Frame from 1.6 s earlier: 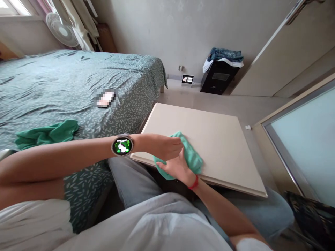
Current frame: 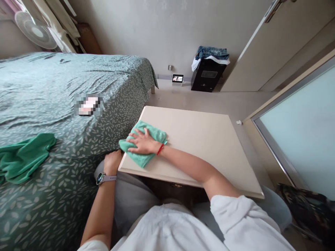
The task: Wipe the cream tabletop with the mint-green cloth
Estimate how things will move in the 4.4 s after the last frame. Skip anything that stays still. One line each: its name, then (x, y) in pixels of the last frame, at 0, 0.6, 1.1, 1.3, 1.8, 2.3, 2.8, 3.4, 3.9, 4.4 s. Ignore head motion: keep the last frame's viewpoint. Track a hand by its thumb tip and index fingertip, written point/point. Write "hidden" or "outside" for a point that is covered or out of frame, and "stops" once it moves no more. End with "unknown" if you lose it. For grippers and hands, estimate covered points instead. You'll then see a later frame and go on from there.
mint-green cloth: (143, 144) (166, 114) (223, 120) (228, 128) (237, 158) (179, 122) (167, 129) (234, 151) (158, 134) (175, 139)
right hand: (128, 150)/(125, 142) (155, 109)/(159, 106) (218, 112)/(220, 114) (223, 123)/(229, 119) (231, 149)/(238, 141) (166, 119)/(175, 113) (152, 129)/(153, 119) (224, 139)/(232, 134) (142, 133)/(148, 122) (161, 138)/(162, 128)

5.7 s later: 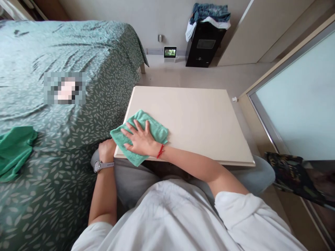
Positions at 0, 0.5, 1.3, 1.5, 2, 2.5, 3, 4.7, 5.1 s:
mint-green cloth: (139, 137) (229, 137) (137, 141) (133, 143) (233, 154) (227, 106) (193, 96) (137, 117) (207, 100)
right hand: (124, 144)/(122, 129) (217, 132)/(218, 122) (119, 148)/(123, 128) (118, 160)/(115, 140) (215, 157)/(214, 138) (221, 102)/(229, 94) (181, 91)/(186, 87) (124, 119)/(123, 109) (196, 95)/(201, 88)

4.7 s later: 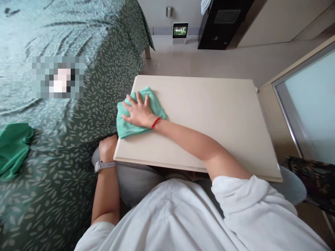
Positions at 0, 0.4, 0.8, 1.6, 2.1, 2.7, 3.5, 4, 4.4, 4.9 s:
mint-green cloth: (139, 112) (223, 93) (244, 111) (139, 119) (222, 108) (198, 116) (185, 113) (247, 132) (173, 125) (144, 134)
right hand: (124, 116)/(123, 103) (210, 87)/(217, 77) (235, 100)/(249, 93) (124, 125)/(121, 111) (207, 105)/(211, 93) (182, 112)/(189, 99) (170, 116)/(166, 103) (237, 120)/(246, 112) (155, 125)/(159, 110) (131, 142)/(124, 128)

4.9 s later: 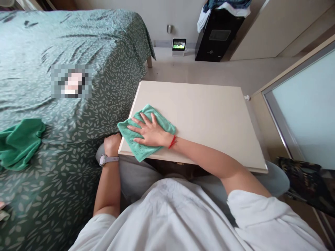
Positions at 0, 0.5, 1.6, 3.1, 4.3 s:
mint-green cloth: (146, 132) (241, 135) (146, 140) (193, 92) (143, 119)
right hand: (134, 139)/(128, 126) (226, 128)/(228, 117) (131, 155)/(127, 135) (183, 84)/(188, 84) (131, 127)/(123, 120)

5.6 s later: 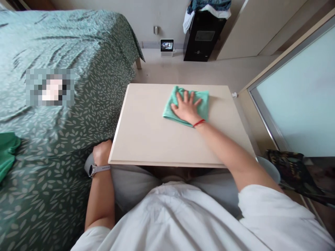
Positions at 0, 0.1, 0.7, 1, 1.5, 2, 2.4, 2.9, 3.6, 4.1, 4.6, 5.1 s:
mint-green cloth: (186, 106) (171, 106) (160, 114) (227, 112) (184, 118) (134, 136) (215, 118) (199, 129) (135, 145) (237, 153) (225, 101) (170, 92)
left hand: (114, 145)/(111, 148) (113, 145)/(111, 148) (113, 145)/(110, 148) (114, 144)/(111, 147) (113, 144)/(110, 148) (114, 145)/(110, 150) (113, 145)/(110, 148) (113, 145)/(110, 149) (112, 146)/(110, 149) (114, 145)/(110, 149) (107, 147)/(110, 148) (115, 144)/(111, 149)
right hand: (172, 104)/(177, 93) (156, 106)/(160, 94) (147, 120)/(142, 107) (216, 107)/(219, 99) (169, 116)/(174, 104) (120, 143)/(115, 128) (201, 114)/(203, 104) (185, 123)/(192, 113) (124, 163)/(115, 145) (219, 154)/(216, 138) (226, 93)/(231, 92) (159, 88)/(165, 81)

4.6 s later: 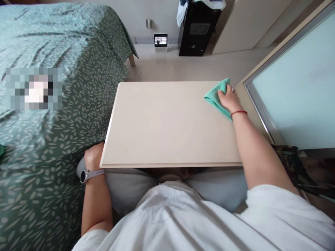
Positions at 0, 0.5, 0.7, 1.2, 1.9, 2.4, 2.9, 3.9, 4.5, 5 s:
mint-green cloth: (220, 98) (163, 90) (138, 91) (124, 135) (162, 90) (163, 138) (174, 116) (196, 151) (194, 92) (206, 147)
left hand: (101, 150)/(104, 151) (109, 147)/(105, 151) (107, 148)/(104, 151) (106, 149)/(104, 151) (107, 148)/(104, 151) (107, 148)/(104, 151) (107, 148)/(105, 151) (107, 148)/(104, 151) (106, 154)/(104, 151) (106, 148)/(104, 151)
right hand: (220, 90)/(225, 88) (151, 87)/(158, 79) (123, 89)/(127, 81) (116, 152)/(103, 140) (148, 88)/(150, 79) (153, 148)/(142, 133) (162, 120)/(156, 108) (180, 155)/(174, 138) (181, 90)/(184, 80) (189, 149)/(185, 131)

